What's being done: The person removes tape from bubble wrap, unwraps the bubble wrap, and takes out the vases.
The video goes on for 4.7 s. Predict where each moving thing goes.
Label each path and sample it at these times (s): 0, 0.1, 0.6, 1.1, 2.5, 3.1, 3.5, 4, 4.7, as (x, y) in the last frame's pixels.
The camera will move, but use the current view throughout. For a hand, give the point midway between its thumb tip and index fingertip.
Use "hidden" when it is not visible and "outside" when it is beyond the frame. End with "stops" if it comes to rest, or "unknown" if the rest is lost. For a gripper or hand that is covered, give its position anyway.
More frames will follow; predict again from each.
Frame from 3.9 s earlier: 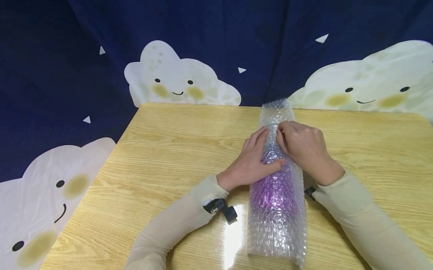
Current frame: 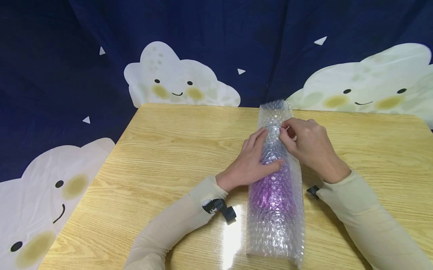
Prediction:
strip of clear tape: (281, 150) (281, 150) (281, 151) (281, 152) (282, 160) (283, 165) (283, 170) (285, 180) (286, 187)
right hand: (284, 129) (284, 129) (284, 129) (284, 134) (285, 155) (285, 164) (285, 170) (287, 182) (289, 191)

